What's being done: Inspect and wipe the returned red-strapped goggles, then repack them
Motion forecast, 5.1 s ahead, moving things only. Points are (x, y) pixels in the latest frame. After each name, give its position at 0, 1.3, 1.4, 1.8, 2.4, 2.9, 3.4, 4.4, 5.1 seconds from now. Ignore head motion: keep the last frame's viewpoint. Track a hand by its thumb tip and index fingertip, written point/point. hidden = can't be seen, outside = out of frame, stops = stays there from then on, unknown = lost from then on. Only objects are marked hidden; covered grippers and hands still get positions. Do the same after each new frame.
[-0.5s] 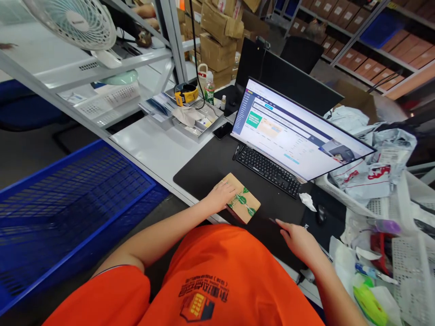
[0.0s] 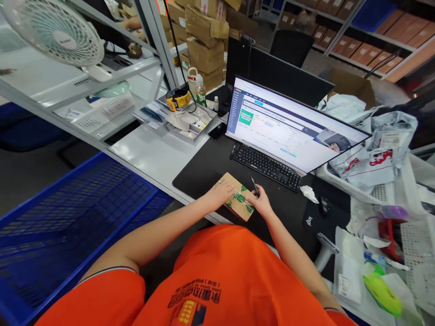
small cardboard shipping box: (236, 197) (230, 201) (229, 201) (231, 199) (235, 200) (234, 202) (226, 208) (232, 187) (222, 188)
slim black utility knife: (255, 187) (257, 187) (258, 186) (260, 187) (266, 214) (264, 215) (280, 211) (235, 218) (287, 217)
silver box sleeve with goggles picture: hidden (231, 199) (231, 199) (231, 199) (235, 202) (233, 205) (225, 209) (229, 186) (224, 186)
left hand: (227, 198)/(234, 195) (218, 212)/(224, 207) (218, 214)/(223, 208) (221, 220)/(223, 207) (237, 191)/(245, 188) (236, 196)/(243, 194) (227, 198)/(232, 198) (226, 185)/(212, 167) (213, 186)/(209, 180)
right hand: (245, 197)/(252, 186) (245, 196)/(253, 186) (245, 196)/(254, 186) (245, 197)/(255, 186) (271, 220)/(267, 213) (272, 221)/(267, 212) (288, 219)/(284, 210) (242, 223)/(237, 215) (289, 221)/(281, 221)

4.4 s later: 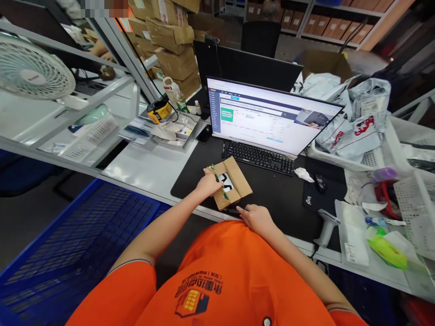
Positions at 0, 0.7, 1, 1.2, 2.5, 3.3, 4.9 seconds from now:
small cardboard shipping box: (228, 183) (221, 184) (223, 183) (225, 183) (221, 189) (238, 186) (226, 172)
slim black utility knife: (235, 211) (285, 200) (301, 179) (303, 169) (294, 176) stops
silver box sleeve with goggles picture: (226, 183) (219, 185) (218, 184) (218, 185) (224, 189) (243, 180) (242, 192)
left hand: (221, 183)/(205, 168) (209, 186)/(205, 181) (209, 188)/(191, 176) (205, 186)/(196, 173) (199, 164)/(210, 170) (225, 167)/(219, 157) (214, 171)/(204, 146)
right hand: (242, 214)/(237, 208) (287, 204)/(281, 205) (297, 183)/(301, 182) (298, 172)/(302, 171) (236, 210)/(234, 186) (237, 202)/(255, 177) (263, 211)/(261, 197)

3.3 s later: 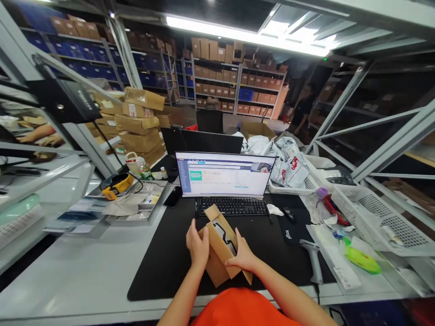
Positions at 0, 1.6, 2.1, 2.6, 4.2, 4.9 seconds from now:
small cardboard shipping box: (223, 246) (205, 236) hidden hidden (139, 270) (139, 270)
silver box sleeve with goggles picture: (225, 237) (227, 253) (227, 253) (223, 254) (231, 262) (233, 251)
left hand: (204, 229)/(196, 220) (196, 239)/(180, 214) unknown
right hand: (226, 268)/(237, 230) (256, 268)/(249, 251) (253, 262)/(246, 239) (236, 263)/(220, 237) (258, 250)/(248, 255) unknown

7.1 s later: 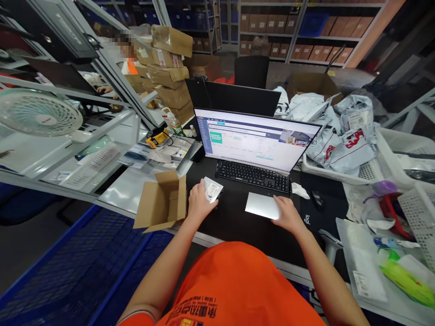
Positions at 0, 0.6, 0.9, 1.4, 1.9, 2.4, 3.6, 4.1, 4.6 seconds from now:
plain silver inner box: (263, 206) (260, 225) (260, 232) (248, 233) (247, 233) (251, 227) (252, 224) (243, 210) (257, 205)
small white paper card: hidden (274, 219) (274, 219) (271, 220) (272, 218) (246, 228) (235, 233) stops
black goggles case: hidden (265, 207) (265, 207) (265, 207) (265, 207) (265, 207) (265, 209) (274, 210) (288, 211)
left hand: (215, 199)/(203, 178) (233, 211)/(227, 192) (249, 238)/(248, 222) (231, 241)/(228, 242) (230, 238)/(227, 243) (232, 231)/(234, 236) (235, 234)/(231, 235) (236, 229)/(231, 234) (250, 222)/(249, 216)
right hand: (274, 218)/(273, 195) (265, 248)/(256, 241) (278, 252)/(273, 244) (271, 225)/(277, 226) (272, 222)/(271, 219) (267, 239)/(251, 228) (276, 221)/(273, 204) unknown

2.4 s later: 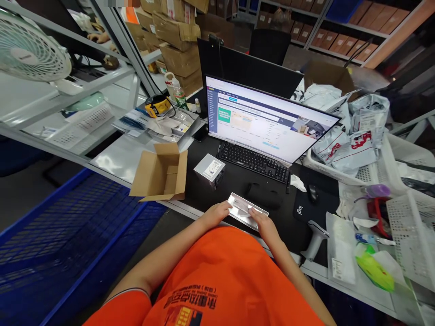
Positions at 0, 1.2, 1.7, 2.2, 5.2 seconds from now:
plain silver inner box: (246, 211) (247, 209) (239, 196) (255, 192) (254, 190)
small white paper card: (245, 210) (254, 193) stops
black goggles case: (263, 196) (262, 196) (273, 198) (287, 200) hidden
left hand: (228, 213)/(229, 217) (229, 216)/(226, 216) (231, 211)/(226, 215) (247, 206)/(246, 200) unknown
right hand: (260, 223)/(247, 211) (271, 208)/(270, 193) unknown

